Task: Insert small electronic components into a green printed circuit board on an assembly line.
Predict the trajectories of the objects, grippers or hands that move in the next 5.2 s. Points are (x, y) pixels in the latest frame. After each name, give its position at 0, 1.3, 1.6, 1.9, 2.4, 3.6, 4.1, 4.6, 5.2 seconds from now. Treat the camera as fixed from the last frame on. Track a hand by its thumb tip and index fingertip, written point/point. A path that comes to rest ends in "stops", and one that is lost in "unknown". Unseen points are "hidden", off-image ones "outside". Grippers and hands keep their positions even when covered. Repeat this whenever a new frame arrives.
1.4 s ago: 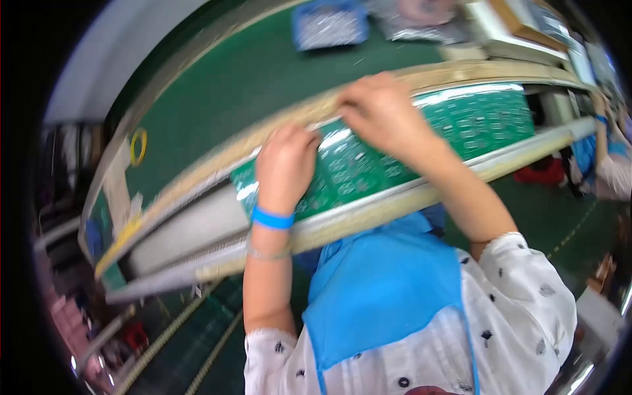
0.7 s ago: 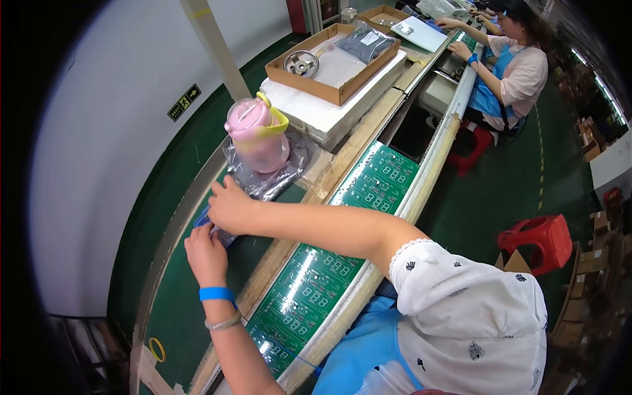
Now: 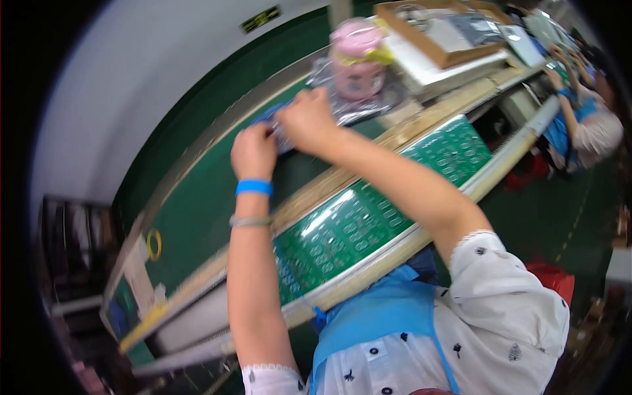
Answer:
left hand: (271, 135)/(271, 132) (258, 241)/(259, 230) (267, 241)/(265, 232) (264, 242)/(262, 233) (253, 248)/(248, 238) (271, 248)/(268, 241) (272, 250)/(270, 244) (272, 248)/(269, 242) (276, 248)/(275, 243)
right hand: (288, 125)/(287, 123) (287, 231)/(282, 225) (294, 231)/(284, 226) (293, 235)/(280, 230) (284, 240)/(269, 237) (283, 239)/(269, 236) (283, 239)/(268, 229) (282, 235)/(269, 223) (290, 185)/(280, 173)

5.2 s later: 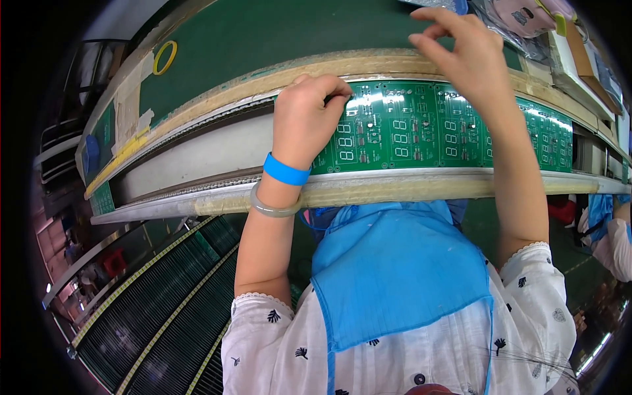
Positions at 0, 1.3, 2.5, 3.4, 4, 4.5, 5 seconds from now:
left hand: (342, 96)/(345, 89) outside (326, 50)/(335, 39) (336, 81)/(338, 65) (334, 73)/(336, 65) (335, 77)/(338, 68) (339, 76)/(339, 69)
right hand: (422, 35)/(417, 18) outside (386, 69)/(377, 58) (381, 85)/(373, 74) (380, 88)/(372, 79) (382, 92)/(372, 83) (378, 92)/(371, 85)

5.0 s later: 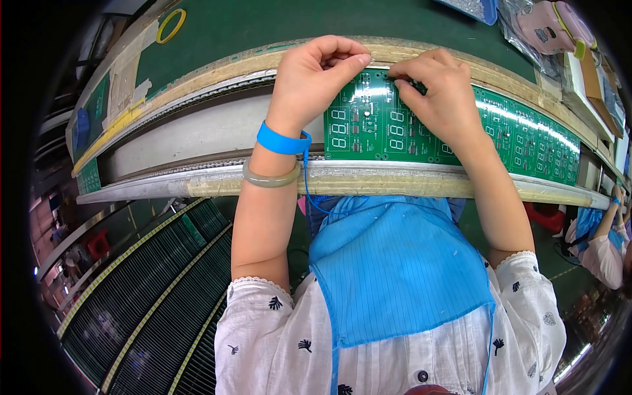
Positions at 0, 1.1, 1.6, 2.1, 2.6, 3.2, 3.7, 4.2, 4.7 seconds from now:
left hand: (368, 60)/(367, 53) (381, 78)/(381, 77) (380, 78)/(382, 73) (378, 78)/(380, 74) (380, 80)/(381, 77) (380, 83)/(379, 80) (436, 1)/(434, 1) outside outside
right hand: (403, 83)/(396, 74) (408, 82)/(405, 58) (410, 82)/(407, 60) (410, 81)/(407, 60) (410, 81)/(406, 60) (410, 82)/(405, 60) (485, 6)/(482, 1) outside (464, 1)/outside

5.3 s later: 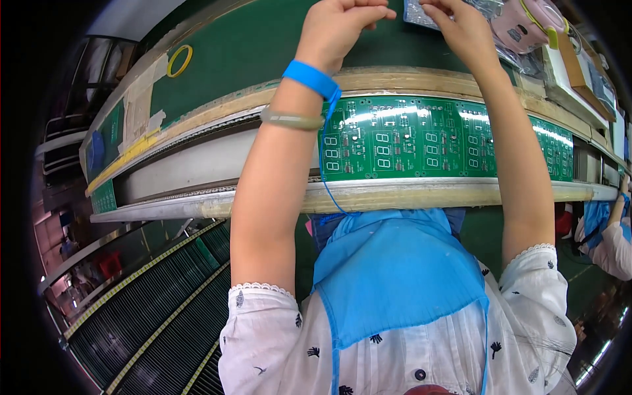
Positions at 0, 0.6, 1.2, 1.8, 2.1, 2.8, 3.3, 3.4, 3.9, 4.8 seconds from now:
left hand: (383, 10)/(384, 7) (329, 55)/(333, 48) (310, 96)/(313, 83) (315, 102)/(317, 92) (318, 104)/(321, 95) (319, 102)/(321, 95) (321, 102)/(321, 95) (321, 102)/(321, 96) (319, 99)/(316, 93) (318, 99)/(316, 94)
right hand: (425, 9)/(422, 9) (394, 55)/(388, 46) (366, 86)/(360, 75) (353, 99)/(350, 90) (350, 103)/(352, 97) (348, 103)/(350, 97) (347, 104)/(348, 97) (347, 104)/(349, 97) (348, 104)/(346, 98) (339, 103)/(343, 95)

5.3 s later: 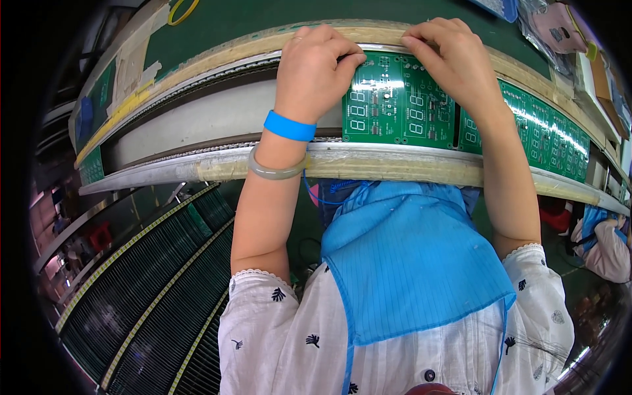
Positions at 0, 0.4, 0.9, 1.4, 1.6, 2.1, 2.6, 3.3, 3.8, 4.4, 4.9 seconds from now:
green printed circuit board: (400, 101) (400, 100) (401, 101) (402, 101) (404, 100) (415, 102) (413, 101) (409, 100) (406, 106) (403, 117) (408, 104)
left hand: (358, 56)/(354, 51) (358, 58)/(353, 54) (357, 59)/(354, 56) (359, 60)/(355, 59) (363, 63)/(358, 63) (366, 65)/(365, 60) (368, 65)/(368, 58) (335, 40)/(334, 32) (336, 37)/(335, 31) (337, 37)/(334, 31) (431, 2)/outside
right hand: (408, 40)/(411, 34) (415, 38)/(418, 31) (451, 21)/(454, 24) (457, 20)/(460, 23) (459, 19)/(462, 20) (427, 20)/(427, 14) (398, 30)/(388, 23) (380, 51)/(371, 43) (380, 59)/(368, 52) (378, 61)/(366, 53) outside

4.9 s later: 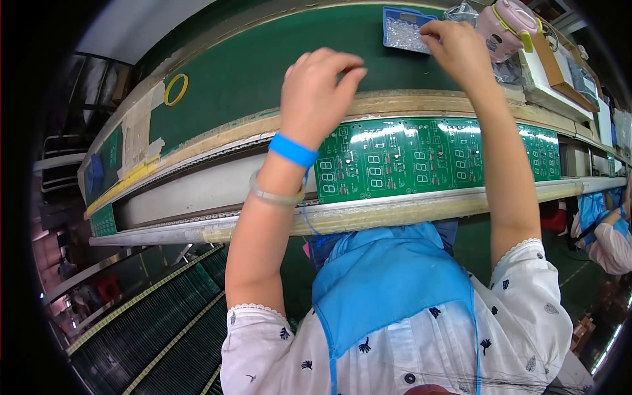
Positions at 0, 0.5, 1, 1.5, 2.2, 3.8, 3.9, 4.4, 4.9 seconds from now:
left hand: (358, 71)/(358, 61) (371, 33)/(369, 37) (361, 37)/(363, 40) (369, 39)/(368, 38) (361, 34)/(361, 32) (287, 125)/(288, 115) stops
right hand: (421, 38)/(420, 32) (401, 38)/(402, 37) (387, 35)/(386, 37) (388, 32)/(387, 31) (401, 70)/(389, 59) (324, 129)/(326, 123) (324, 129)/(326, 123) (322, 130)/(325, 123) (321, 134)/(324, 126)

